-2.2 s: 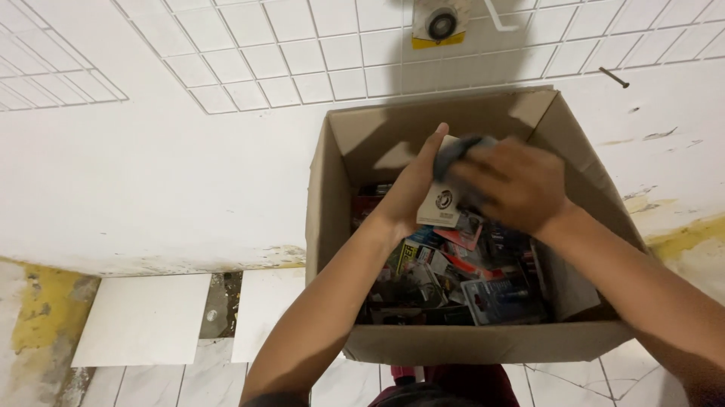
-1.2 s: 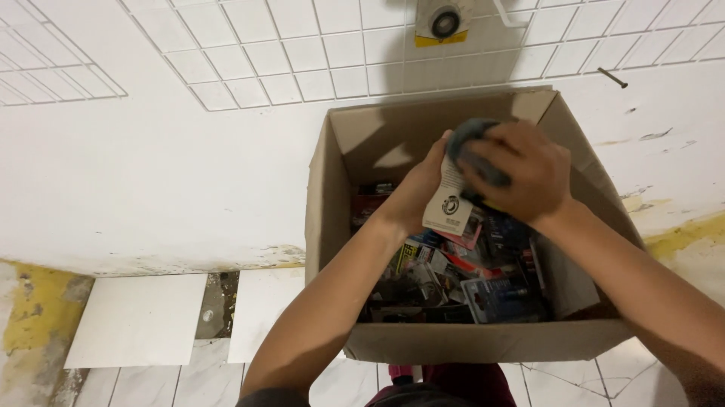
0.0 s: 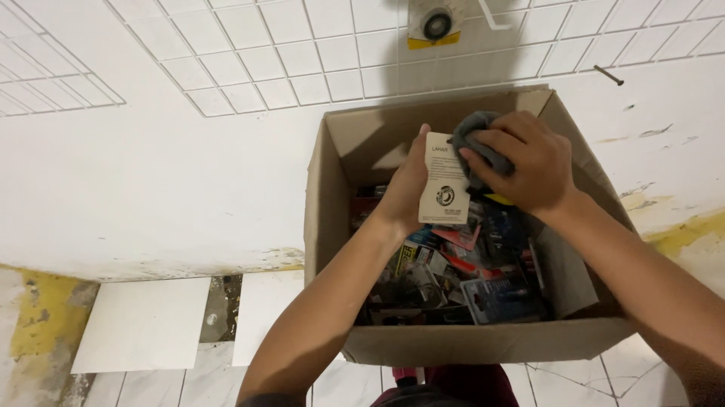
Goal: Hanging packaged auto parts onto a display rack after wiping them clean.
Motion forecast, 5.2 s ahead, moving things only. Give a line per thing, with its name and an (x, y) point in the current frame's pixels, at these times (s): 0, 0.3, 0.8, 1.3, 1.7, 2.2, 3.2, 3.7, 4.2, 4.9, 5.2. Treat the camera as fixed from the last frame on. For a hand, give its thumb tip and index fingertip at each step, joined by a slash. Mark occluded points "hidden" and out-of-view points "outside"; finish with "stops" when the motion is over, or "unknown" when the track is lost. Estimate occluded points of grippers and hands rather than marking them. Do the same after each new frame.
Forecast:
white and yellow bearing package: (445, 179) (429, 161) (443, 171) (451, 186) (450, 173) (443, 185) (455, 213) (431, 161) (416, 125) (460, 172) (456, 173)
grey and yellow cloth: (480, 147) (455, 188) (458, 173) (462, 168) (447, 202) (450, 180) (470, 171) (468, 182) (496, 148) (473, 158) (465, 160)
left hand: (422, 131)/(457, 139) (392, 119)/(443, 127) (408, 127)/(454, 130) (449, 135)/(474, 152) (435, 143)/(456, 156) (425, 141)/(453, 151) (446, 151)/(471, 164) (412, 123)/(425, 134) (378, 106)/(380, 71) (455, 124)/(488, 122) (441, 125)/(472, 120)
right hand: (469, 152)/(478, 138) (444, 208)/(446, 190) (450, 196)/(454, 175) (453, 189)/(462, 165) (440, 233)/(441, 212) (440, 199)/(455, 183) (449, 179)/(467, 162) (447, 194)/(458, 169) (512, 99)/(502, 104) (476, 176)/(459, 166) (460, 189)/(446, 179)

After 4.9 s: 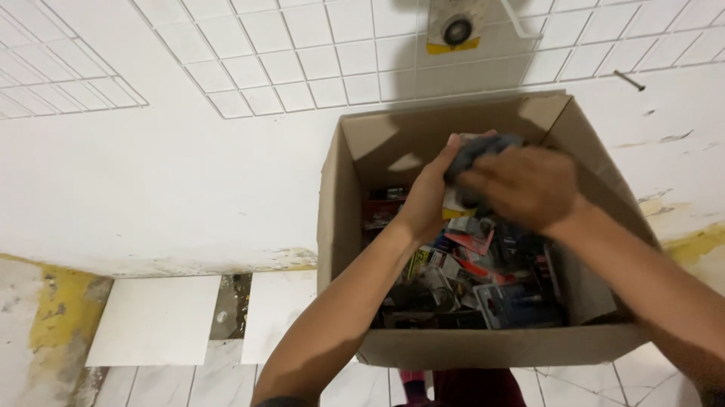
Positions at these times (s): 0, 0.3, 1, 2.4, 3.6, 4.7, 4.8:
white and yellow bearing package: (466, 179) (462, 179) (458, 178) (452, 174) (421, 147) (455, 174) (461, 180)
grey and yellow cloth: (478, 165) (471, 167) (468, 167) (478, 152) (467, 180) (464, 159) (486, 147)
left hand: (461, 131)/(493, 130) (447, 132)/(477, 127) (448, 134)/(486, 137) (439, 111)/(437, 132) (376, 120)/(402, 89) (437, 131)/(470, 124) (459, 139)/(482, 134)
right hand: (482, 183)/(465, 172) (466, 195)/(451, 185) (461, 194)/(447, 190) (480, 164)/(465, 162) (464, 184)/(463, 168) (473, 181)/(454, 166) (490, 151)/(474, 134)

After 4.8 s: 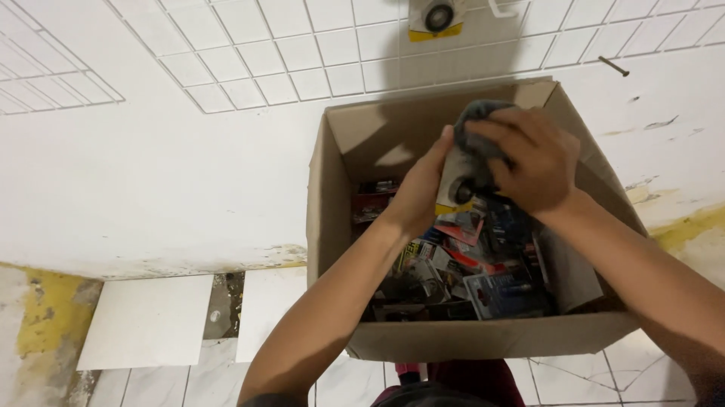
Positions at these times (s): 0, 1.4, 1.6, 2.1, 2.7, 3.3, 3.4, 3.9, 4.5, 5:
white and yellow bearing package: (458, 172) (458, 173) (441, 164) (444, 170) (425, 144) (434, 143) (450, 159) (460, 183) (437, 169) (433, 190)
grey and yellow cloth: (483, 138) (502, 111) (477, 143) (481, 127) (455, 182) (441, 184) (462, 161) (476, 156) (448, 205) (444, 194)
left hand: (455, 130)/(478, 125) (452, 118)/(455, 128) (422, 113)/(420, 124) (428, 116)/(431, 122) (373, 114)/(416, 103) (391, 119)/(440, 107) (425, 123)/(460, 120) (452, 119)/(457, 129) (436, 133)/(455, 134) (435, 142)/(456, 152)
right hand: (486, 142)/(470, 125) (496, 123)/(482, 115) (470, 168)/(455, 165) (482, 137)/(469, 121) (448, 200)/(436, 183) (457, 185)/(441, 174) (484, 151)/(475, 131) (486, 151)/(479, 134) (442, 194)/(450, 166) (445, 183)/(439, 164)

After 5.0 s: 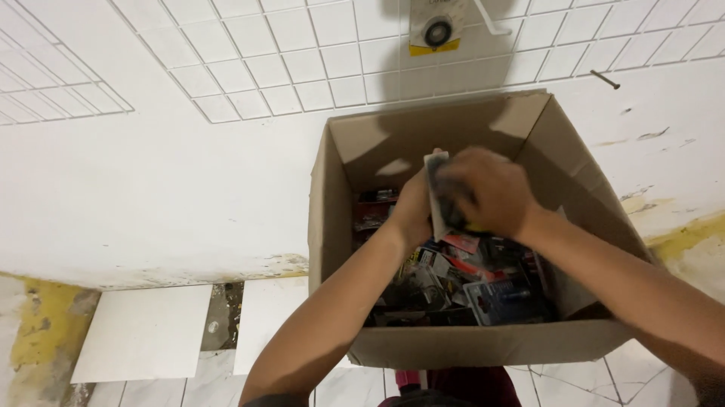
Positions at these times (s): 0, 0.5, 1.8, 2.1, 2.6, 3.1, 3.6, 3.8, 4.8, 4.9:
white and yellow bearing package: (437, 196) (445, 175) (478, 46) (454, 27) outside outside (445, 18) stops
grey and yellow cloth: (453, 194) (484, 244) (484, 244) (484, 244) (484, 244) (484, 244) (484, 244) (484, 244) (492, 176) (501, 158)
red blister pack of pink rollers: hidden hidden hidden hidden hidden hidden hidden hidden (425, 206) (442, 177)
left hand: (439, 149)/(459, 159) (419, 137)/(431, 148) (437, 12)/(437, 24) outside/(420, 11) outside outside (406, 65)/(401, 59) (433, 126)/(426, 122) (410, 206)/(407, 210) (454, 176)/(437, 173)
right hand: (449, 189)/(443, 170) (462, 193)/(459, 193) (494, 52)/(493, 41) (482, 33)/(482, 22) outside outside (461, 96)/(470, 88) (464, 202)/(460, 177) (487, 191)/(486, 152) (495, 176)/(506, 142)

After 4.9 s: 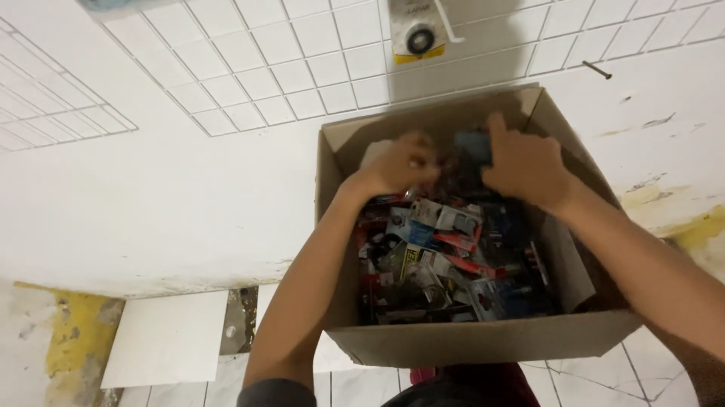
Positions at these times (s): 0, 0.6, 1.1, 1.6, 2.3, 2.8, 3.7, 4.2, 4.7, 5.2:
grey and yellow cloth: (472, 156) (478, 106) (429, 148) (430, 128) (364, 96) (388, 100) (389, 96) (406, 100) (396, 90) (394, 36)
red blister pack of pink rollers: (435, 173) (438, 155) (442, 175) (446, 174) (450, 181) (448, 176) (447, 174) (447, 165) (453, 173) (459, 164)
left hand: (446, 171)/(430, 169) (403, 115)/(425, 129) (427, 121)/(428, 127) (428, 123)/(433, 123) (419, 142)/(448, 149) (414, 138)/(429, 181) (410, 128)/(448, 135) (404, 133)/(453, 136) (424, 141)/(437, 186) (430, 142)/(471, 141)
right hand: (490, 171)/(500, 135) (477, 136)/(497, 94) (476, 176)/(454, 149) (482, 148)/(467, 144) (474, 152)/(443, 144) (475, 146)/(449, 140) (466, 146)/(472, 136) (487, 142)/(476, 119) (485, 144)/(472, 128) (495, 147)/(477, 124)

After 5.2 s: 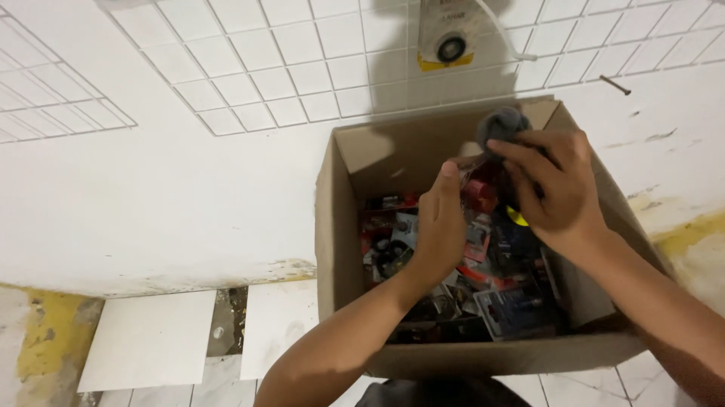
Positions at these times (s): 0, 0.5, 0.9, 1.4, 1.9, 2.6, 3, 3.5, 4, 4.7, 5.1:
grey and yellow cloth: (504, 138) (485, 161) (494, 181) (491, 192) (488, 185) (501, 198) (510, 192) (505, 208) (500, 197) (513, 178) (520, 173)
red blister pack of pink rollers: (479, 190) (459, 200) (456, 184) (445, 192) (436, 186) (447, 196) (458, 206) (444, 169) (449, 166) (457, 165) (460, 173)
left hand: (450, 169)/(490, 164) (417, 179)/(443, 154) (430, 166)/(431, 142) (404, 179)/(437, 170) (392, 174)/(409, 156) (396, 174)/(428, 163) (411, 185)/(440, 177) (381, 148)/(423, 167) (406, 165)/(435, 138) (419, 161)/(448, 150) (425, 166)/(449, 158)
right hand: (514, 169)/(496, 146) (485, 193)/(477, 176) (496, 212)/(482, 190) (485, 219)/(472, 207) (483, 215)/(474, 195) (495, 189)/(488, 156) (509, 184)/(503, 152) (499, 187)/(502, 166) (503, 194)/(487, 178) (510, 178)/(497, 169) (523, 174)/(507, 159)

